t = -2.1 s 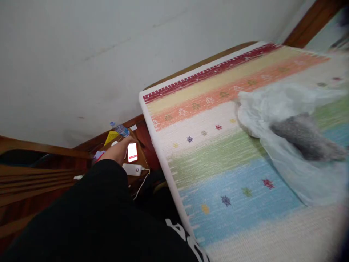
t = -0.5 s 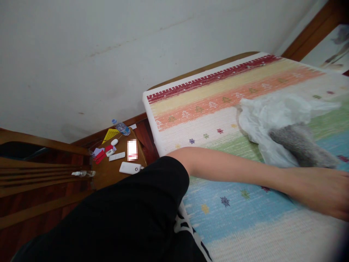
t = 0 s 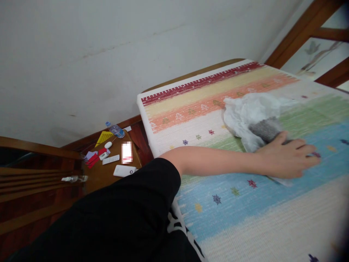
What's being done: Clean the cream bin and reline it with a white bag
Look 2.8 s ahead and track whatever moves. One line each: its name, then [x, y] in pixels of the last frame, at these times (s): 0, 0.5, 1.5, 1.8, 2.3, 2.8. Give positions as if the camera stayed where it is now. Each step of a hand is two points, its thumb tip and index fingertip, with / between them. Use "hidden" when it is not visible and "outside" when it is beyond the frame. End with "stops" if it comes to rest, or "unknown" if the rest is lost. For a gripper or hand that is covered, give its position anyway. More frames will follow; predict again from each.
gray cloth: [271, 133] [253, 110] [301, 117] [316, 115] outside outside
white plastic bag: [254, 122] [234, 102] [248, 101] [252, 105] [258, 100] [258, 100]
cream bin: hidden outside outside [344, 114] [344, 109] [340, 109]
white bag with paper trash: hidden outside outside [347, 123] [345, 118] [341, 116]
left hand: [271, 180]/[257, 173] [276, 133]/[277, 129] [269, 118]/[263, 112] [270, 114]/[267, 109] [293, 111]/[306, 94] outside/[340, 93]

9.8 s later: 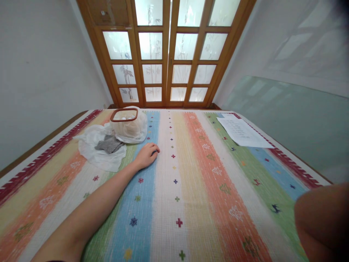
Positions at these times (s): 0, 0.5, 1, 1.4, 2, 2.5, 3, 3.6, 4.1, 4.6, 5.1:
cream bin: [127, 127] [127, 127] [127, 127] [127, 127] [127, 127] [127, 127] [127, 127] [127, 127] [127, 127] [128, 127] [158, 135]
brown bin rim: [124, 115] [124, 115] [124, 115] [124, 115] [124, 115] [124, 115] [124, 115] [124, 115] [124, 115] [125, 114] [157, 122]
white bag with paper trash: [130, 129] [130, 129] [130, 129] [130, 129] [130, 129] [130, 129] [130, 129] [130, 129] [130, 129] [132, 129] [160, 139]
left hand: [156, 153]/[159, 154] [155, 151]/[158, 150] [161, 150]/[161, 141] [162, 150]/[162, 140] [164, 151]/[163, 140] [165, 152]/[163, 141] [164, 152]/[163, 141] [164, 152]/[163, 141] [147, 130]/[149, 132] [116, 118]/[118, 116] [150, 126]/[149, 122]

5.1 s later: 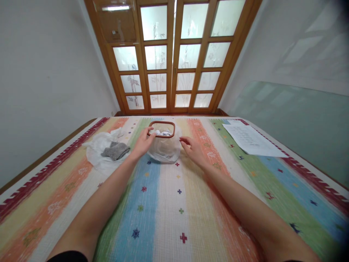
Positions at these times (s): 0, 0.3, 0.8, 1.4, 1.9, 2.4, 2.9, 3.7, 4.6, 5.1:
gray cloth: [116, 151] [116, 151] [137, 165] [176, 188] [204, 170] [182, 173] [136, 152] [127, 149] stops
white plastic bag: [104, 151] [104, 151] [130, 174] [165, 204] [195, 187] [171, 193] [129, 162] [119, 153] stops
right hand: [182, 143]/[179, 140] [182, 143]/[183, 132] [178, 144]/[177, 133] [175, 143]/[176, 130] [206, 143]/[202, 140] [183, 166]/[178, 163] [184, 144]/[182, 145] [167, 136]/[166, 134] [166, 139]/[166, 140] [164, 140]/[164, 143]

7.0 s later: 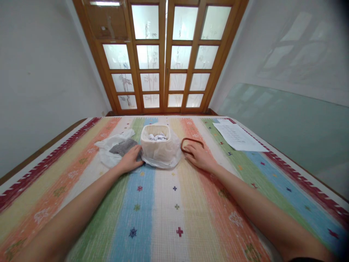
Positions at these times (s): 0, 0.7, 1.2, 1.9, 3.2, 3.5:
white bag with paper trash: [161, 149] [156, 139] [153, 131] [154, 142] [161, 133] [161, 135]
left hand: [143, 161]/[146, 150] [133, 144]/[129, 144] [124, 130]/[124, 129] [135, 131]/[139, 131] [161, 124]/[168, 111] [167, 123]/[173, 112]
right hand: [187, 156]/[184, 149] [183, 141]/[180, 139] [189, 140]/[190, 139] [171, 162]/[168, 153] [162, 130]/[162, 117] [160, 134]/[160, 124]

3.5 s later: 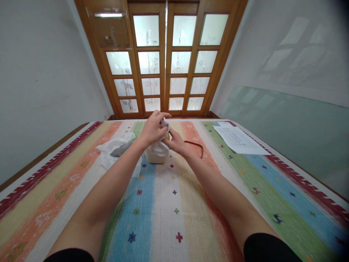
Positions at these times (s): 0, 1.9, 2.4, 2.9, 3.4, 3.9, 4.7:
cream bin: [156, 152] [158, 146] [152, 141] [147, 136] stops
white bag with paper trash: [161, 138] hidden [152, 119] [162, 129] [171, 139] [167, 139] [169, 147]
right hand: [160, 138]/[160, 128] [160, 143]/[162, 137] unknown

